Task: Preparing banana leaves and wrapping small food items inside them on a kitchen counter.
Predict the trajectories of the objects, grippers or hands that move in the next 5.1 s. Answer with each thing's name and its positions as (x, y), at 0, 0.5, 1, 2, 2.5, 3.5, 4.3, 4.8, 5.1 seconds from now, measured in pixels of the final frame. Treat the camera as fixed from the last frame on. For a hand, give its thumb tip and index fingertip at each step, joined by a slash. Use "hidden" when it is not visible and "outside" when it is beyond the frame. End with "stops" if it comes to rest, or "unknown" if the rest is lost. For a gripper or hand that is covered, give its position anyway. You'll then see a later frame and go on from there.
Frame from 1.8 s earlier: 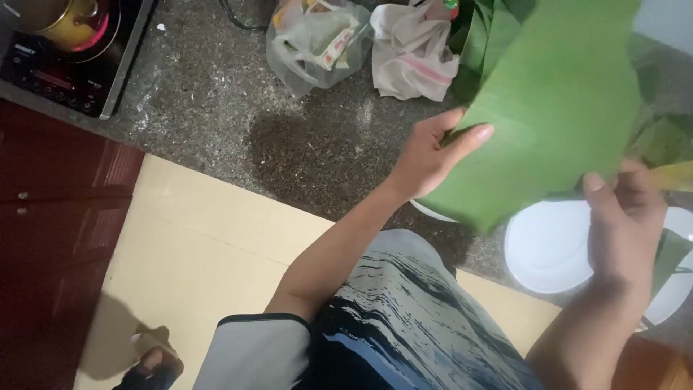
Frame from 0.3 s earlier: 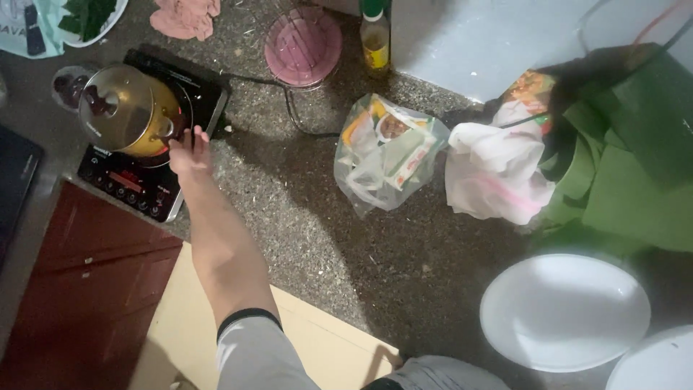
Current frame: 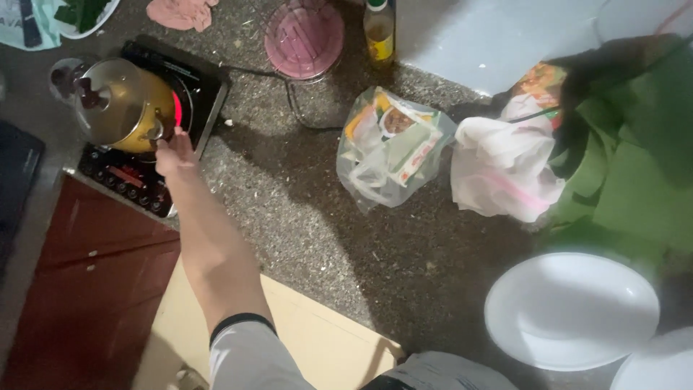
large banana leaf: (644, 190) (644, 190) (644, 190) (622, 324) (534, 272) (508, 294) (524, 307) (523, 302) (522, 301)
left hand: (157, 143)/(167, 142) (162, 151)/(174, 148) (303, 160)/(308, 153) outside (599, 350)/(579, 324) (569, 309)/(588, 284) (657, 300)/(631, 301) (662, 307)/(644, 311) (657, 306)/(637, 310)

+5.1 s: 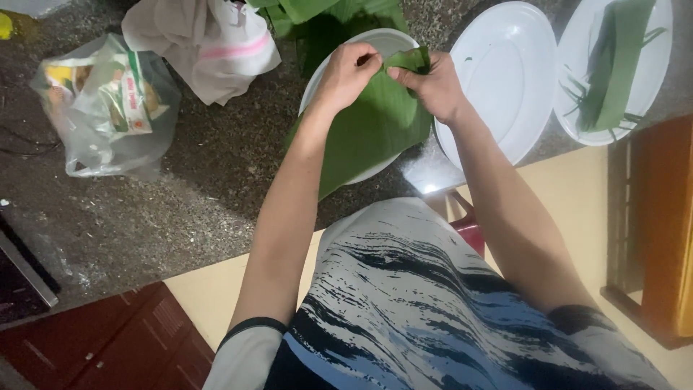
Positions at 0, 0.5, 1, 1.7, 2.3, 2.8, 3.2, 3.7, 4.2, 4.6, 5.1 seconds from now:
large banana leaf: (366, 122) (378, 119) (373, 119) (351, 123) (354, 103) (342, 112) (348, 115) (346, 120) (347, 127) (364, 123) (371, 119)
long rectangular banana leaf piece: hidden hidden hidden (421, 57) (428, 61) (433, 63) (441, 76) (452, 91) (449, 98) (469, 107) (496, 136)
left hand: (381, 56)/(371, 74) (371, 61)/(346, 70) (359, 53)/(335, 65) (333, 53)/(309, 71) (392, 138)/(379, 98) (382, 135)/(372, 106) (382, 134)/(372, 105) (383, 135)/(372, 105) (395, 149)/(374, 105) (384, 139)/(383, 108) (378, 131)/(371, 115)
right hand: (389, 70)/(398, 79) (404, 72)/(410, 68) (410, 80)/(410, 80) (429, 73)/(443, 83) (399, 106)/(404, 108) (413, 111)/(415, 115) (407, 117)/(410, 123) (404, 140)/(411, 139) (418, 162)/(425, 156) (433, 168)/(437, 166) (468, 201)/(470, 198)

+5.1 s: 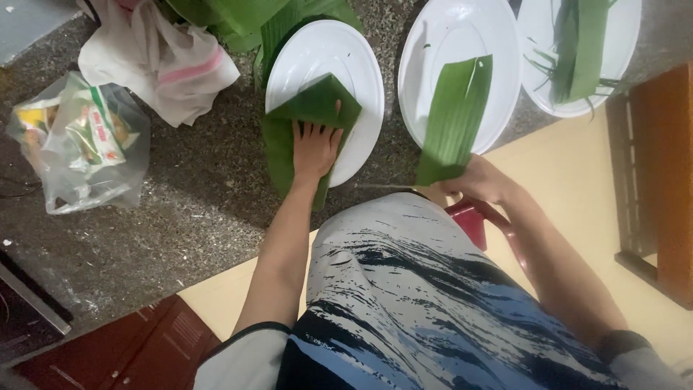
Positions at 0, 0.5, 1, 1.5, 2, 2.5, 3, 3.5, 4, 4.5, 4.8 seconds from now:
large banana leaf: (303, 125) (375, 186) stops
long rectangular banana leaf piece: (455, 119) (572, 88) (377, 44) (398, 81) (376, 49) (383, 55) (365, 141) (397, 82) (283, 71) (293, 101) (347, 98)
thin banana leaf strip: hidden hidden hidden hidden hidden hidden (471, 72) (548, 82) (607, 25) (652, 19) (616, 17)
left hand: (343, 128)/(336, 113) (369, 123)/(364, 103) (406, 101)/(406, 164) (477, 125)/(495, 104) (437, 134)/(452, 137) (395, 149)/(403, 161) (334, 152)/(351, 146) (310, 156)/(314, 154) (210, 146)/(210, 129) (229, 162)/(233, 158) (266, 151)/(256, 135)
right hand: (435, 189)/(438, 186) (522, 182)/(510, 156) (444, 141)/(437, 125) (475, 139)/(456, 183) (524, 135)/(513, 187) (573, 135)/(569, 182) (648, 114)/(632, 150) outside outside outside/(671, 46) (576, 105)/(573, 107)

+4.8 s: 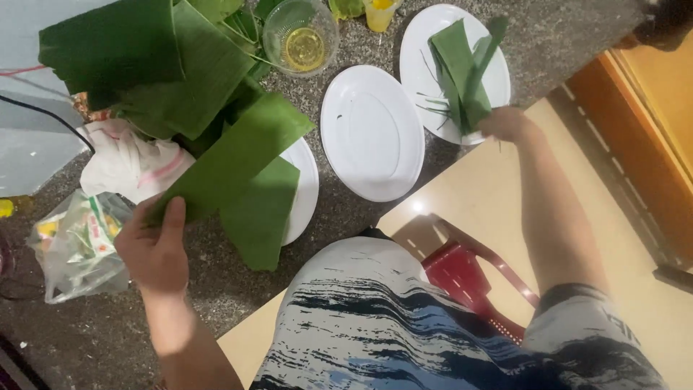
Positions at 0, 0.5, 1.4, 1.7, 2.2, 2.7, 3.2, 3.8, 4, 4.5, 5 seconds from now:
large banana leaf: (260, 211) (260, 211) (260, 211) (260, 211) (251, 189) (213, 188) (195, 195) (223, 241) (230, 254) (257, 235) (268, 241)
long rectangular banana leaf piece: (233, 155) (257, 161) (402, 55) (455, 67) (446, 75) stops
left hand: (178, 204)/(175, 195) (196, 194)/(192, 186) (295, 163)/(290, 148) (259, 183)/(257, 174) (238, 200)/(209, 193) (202, 190)/(199, 179) (145, 198)/(92, 149) (268, 184)/(273, 186) (269, 176)/(279, 175) (283, 178)/(284, 156) (299, 178)/(295, 149)
right hand: (483, 129)/(485, 131) (480, 90)/(496, 74) (416, 84)/(421, 95) (475, 94)/(484, 87) (347, 184)/(343, 171) (278, 181)/(293, 176) (268, 184)/(267, 183) (291, 196)/(287, 189) (302, 188)/(295, 185) (310, 171)/(311, 171) (318, 174)/(320, 176)

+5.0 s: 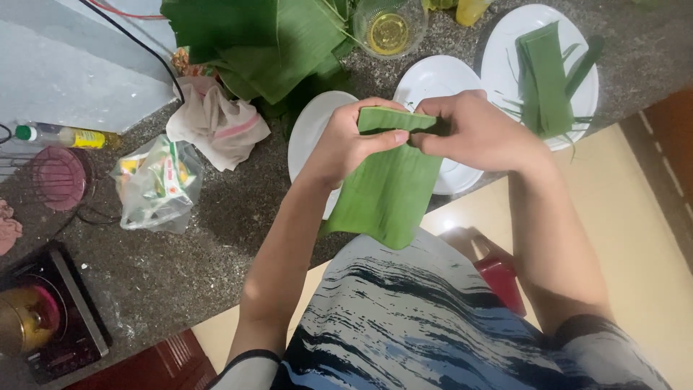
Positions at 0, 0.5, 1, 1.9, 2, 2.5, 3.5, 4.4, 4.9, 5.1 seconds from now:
large banana leaf: (388, 182) (388, 168) (391, 168) (423, 198) (423, 203) (451, 210) (457, 197) (492, 220) (502, 226) (539, 217)
tapered banana leaf piece: hidden hidden hidden hidden hidden (362, 227) (353, 220) (359, 199) (345, 204) (330, 184)
left hand: (407, 139)/(406, 112) (401, 130)/(402, 110) (411, 141)/(412, 116) (401, 166)/(404, 162) (399, 170)/(405, 167) (391, 203)/(396, 198) (398, 194)/(395, 197) (379, 207)/(379, 213) (376, 191)/(334, 170) (364, 161)/(320, 158)
right hand: (420, 141)/(417, 145) (419, 135)/(420, 140) (424, 140)/(419, 138) (433, 168)/(434, 174) (434, 174)/(434, 178) (441, 205)/(444, 207) (449, 191)/(457, 194) (471, 177)/(463, 178) (487, 182)/(470, 181) (542, 166)/(530, 164)

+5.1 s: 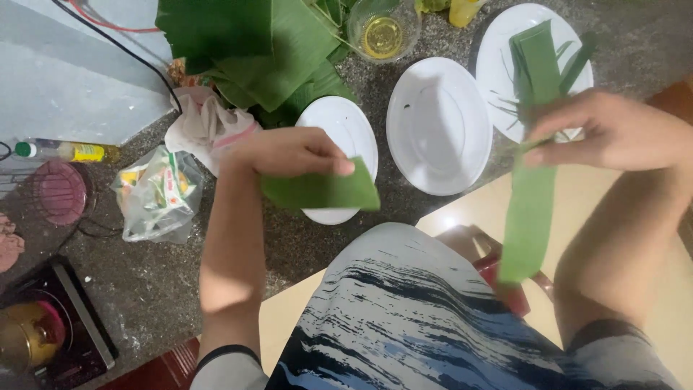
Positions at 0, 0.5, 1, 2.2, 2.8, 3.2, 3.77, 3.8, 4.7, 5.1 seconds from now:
large banana leaf: (528, 214) (548, 263) (548, 260) (419, 144) (379, 171) (398, 192) (419, 220) (419, 222) (428, 294) (436, 286)
tapered banana leaf piece: (323, 190) (484, 88) (558, 73) (551, 87) stops
left hand: (357, 165)/(312, 164) (482, 48)/(479, 44) (553, 77)/(529, 55) (377, 124)/(372, 120) (400, 129)/(402, 129) (399, 137)/(407, 133) (418, 145)/(420, 148) (418, 146)/(420, 149) (443, 222)/(439, 229) (438, 219)/(436, 226)
right hand: (532, 164)/(521, 162) (632, 235)/(619, 239) (622, 258)/(602, 262) (483, 109)/(482, 105) (411, 145)/(415, 120) (408, 155)/(410, 149) (434, 171)/(423, 168) (435, 174)/(425, 171) (449, 249)/(496, 244) (451, 240)/(475, 241)

